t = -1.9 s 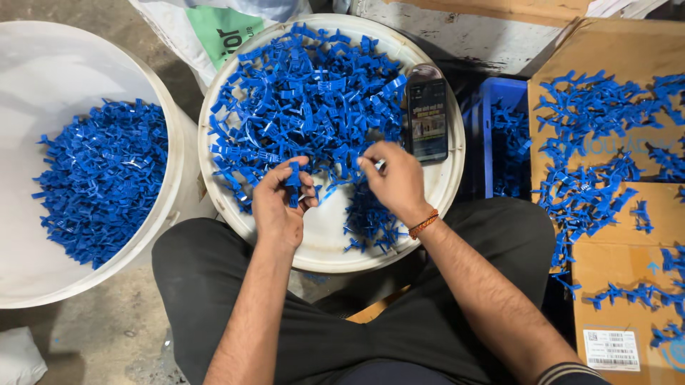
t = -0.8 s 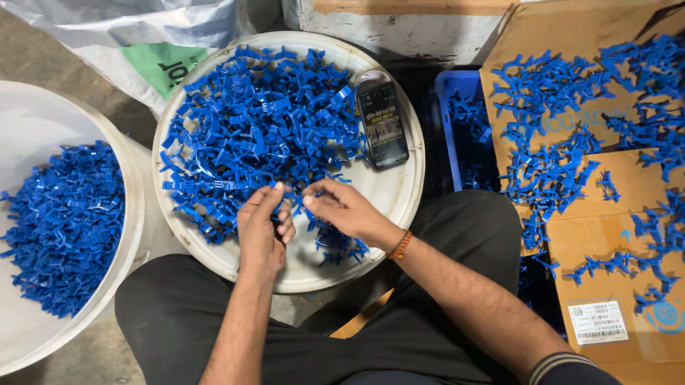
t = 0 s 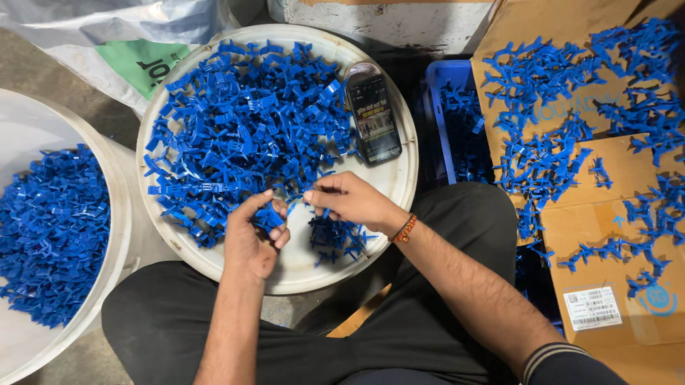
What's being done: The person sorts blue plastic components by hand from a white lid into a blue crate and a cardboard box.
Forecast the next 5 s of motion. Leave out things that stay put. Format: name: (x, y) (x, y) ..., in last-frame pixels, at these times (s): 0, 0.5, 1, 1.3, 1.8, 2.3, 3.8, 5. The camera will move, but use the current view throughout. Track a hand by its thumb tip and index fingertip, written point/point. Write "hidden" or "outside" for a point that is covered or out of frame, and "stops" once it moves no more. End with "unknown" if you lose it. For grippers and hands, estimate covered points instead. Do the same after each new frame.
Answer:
handful of blue plastic clips: (268, 218) (283, 226) (291, 215) (311, 222) (299, 230) (284, 225) (280, 220) (269, 220)
left hand: (265, 192)/(272, 207) (293, 199)/(293, 196) (314, 208)/(309, 207) (327, 219)/(319, 220) (301, 192)/(315, 203) (288, 193)/(289, 196) (285, 189)/(284, 197) (270, 192)/(271, 203)
right hand: (305, 197)/(312, 210) (313, 210)/(312, 203) (322, 222)/(323, 214) (345, 224)/(346, 217) (321, 188)/(315, 179) (344, 154)/(342, 149) (304, 218)/(301, 206) (328, 201)/(323, 192)

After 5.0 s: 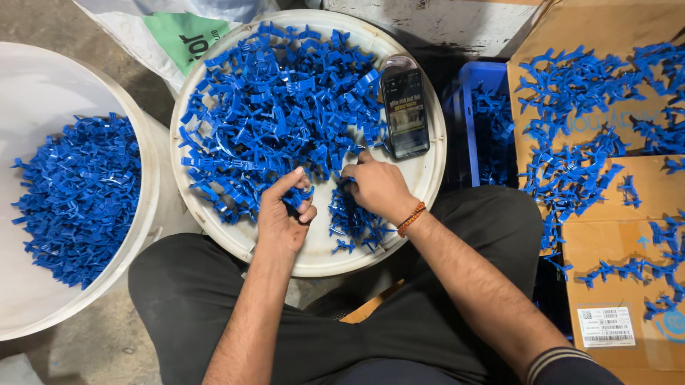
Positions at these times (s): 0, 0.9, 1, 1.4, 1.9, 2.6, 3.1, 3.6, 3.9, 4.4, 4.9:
handful of blue plastic clips: (293, 199) (325, 205) (333, 211) (331, 204) (328, 207) (322, 212) (307, 196) (298, 202) (295, 200) (298, 197) (309, 198)
small metal blade: hidden hidden hidden (380, 157) (365, 164) (338, 177) (376, 154) (353, 161) (353, 167) (351, 180) hidden
left hand: (297, 171)/(297, 182) (347, 202)/(344, 212) (350, 207)/(348, 214) (352, 208)/(344, 212) (348, 200)/(347, 211) (317, 179)/(330, 185) (299, 181)/(311, 176) (294, 193)/(302, 181) (296, 167)/(296, 176) (311, 173)/(311, 173) (315, 172)/(316, 175)
right hand: (352, 187)/(347, 178) (358, 201)/(352, 196) (364, 206)/(357, 200) (369, 167)/(372, 162) (397, 195)/(399, 184) (325, 191)/(328, 171) (354, 154)/(356, 144) (334, 162)/(336, 153) (339, 176)/(348, 172) (341, 200)/(335, 192) (330, 203)/(330, 189)

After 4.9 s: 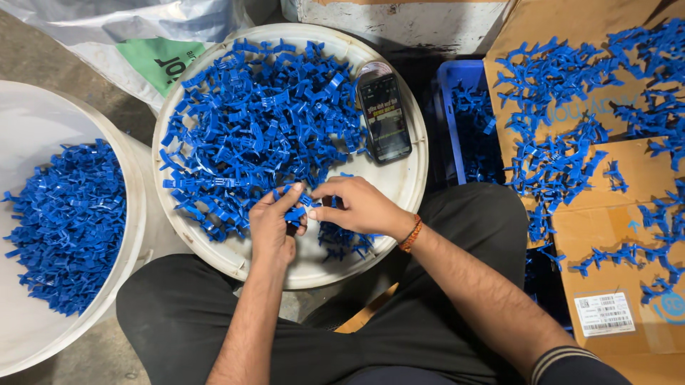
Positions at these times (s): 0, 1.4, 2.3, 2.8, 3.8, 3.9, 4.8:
handful of blue plastic clips: (293, 211) (274, 205) (288, 203) (278, 207) (292, 213) (294, 214) (299, 216)
left hand: (298, 185)/(299, 188) (271, 182)/(275, 179) (295, 183)/(293, 183) (280, 179)/(280, 186) (293, 184)/(296, 193) (296, 185)/(301, 194) (292, 194)/(298, 185)
right hand: (312, 215)/(313, 200) (320, 179)/(330, 182) (320, 213)/(324, 220) (322, 199)/(328, 210) (322, 203)/(327, 200) (324, 182)/(326, 180) (308, 212)/(293, 184)

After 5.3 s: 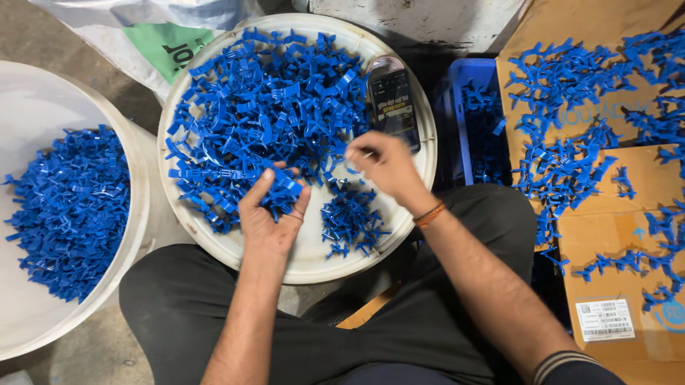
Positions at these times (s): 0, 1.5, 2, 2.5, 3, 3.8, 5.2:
handful of blue plastic clips: (280, 192) (293, 200) (291, 199) (296, 199) (302, 203) (311, 205) (263, 196)
small metal blade: hidden hidden hidden hidden (344, 188) hidden (333, 175)
left hand: (269, 173)/(279, 168) (294, 178)/(289, 178) (294, 177)/(287, 176) (315, 190)/(304, 182) (306, 186)/(302, 182) (312, 187)/(309, 183) (261, 177)/(260, 171)
right hand: (346, 155)/(345, 149) (333, 190)/(326, 201) (337, 199)/(334, 182) (334, 215)/(348, 214) (347, 199)/(336, 184) (328, 186)/(322, 163) (324, 181)/(323, 176)

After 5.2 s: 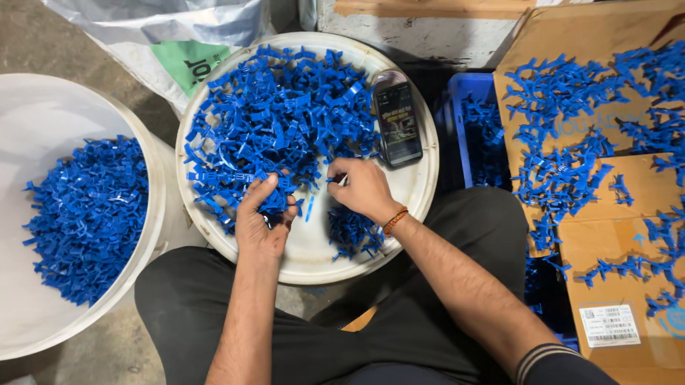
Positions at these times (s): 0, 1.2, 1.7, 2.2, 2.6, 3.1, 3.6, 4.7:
handful of blue plastic clips: hidden hidden (302, 188) (310, 195) (317, 205) (318, 205) (320, 213) (269, 220)
small metal blade: (341, 179) hidden hidden hidden hidden hidden hidden (325, 175)
left hand: (274, 178)/(273, 174) (80, 178)/(81, 174) (297, 177)/(300, 167) (316, 190)/(316, 185) (322, 190)/(329, 191) (337, 199)/(336, 201) (312, 198)/(323, 197) (265, 196)/(265, 207)
right hand: (332, 184)/(331, 179) (337, 184)/(333, 183) (330, 200)/(332, 195) (335, 209)/(345, 218) (343, 196)/(344, 208) (350, 221)/(355, 225) (335, 206)/(326, 188) (310, 179)/(315, 171)

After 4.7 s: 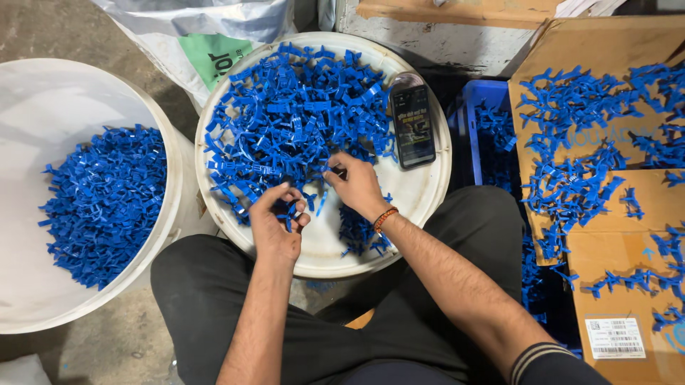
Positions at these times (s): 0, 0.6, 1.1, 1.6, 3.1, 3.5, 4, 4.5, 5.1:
handful of blue plastic clips: (285, 211) (309, 213) (304, 206) (318, 207) (327, 208) (330, 214) (342, 217) (320, 205) (313, 212)
small metal blade: (340, 171) hidden hidden hidden (358, 171) hidden hidden hidden hidden
left hand: (282, 186)/(282, 198) (300, 174)/(311, 193) (303, 172)/(303, 184) (322, 173)/(324, 180) (326, 178)/(337, 182) (336, 184)/(340, 186) (361, 215)/(353, 213) (339, 201)/(334, 200) (305, 174)/(312, 192)
right hand: (326, 174)/(331, 167) (335, 161)/(335, 168) (339, 169)/(346, 171) (354, 185)/(353, 182) (343, 184)/(346, 177) (348, 183)/(349, 184) (380, 202)/(370, 191) (349, 197)/(351, 191) (357, 176)/(356, 171)

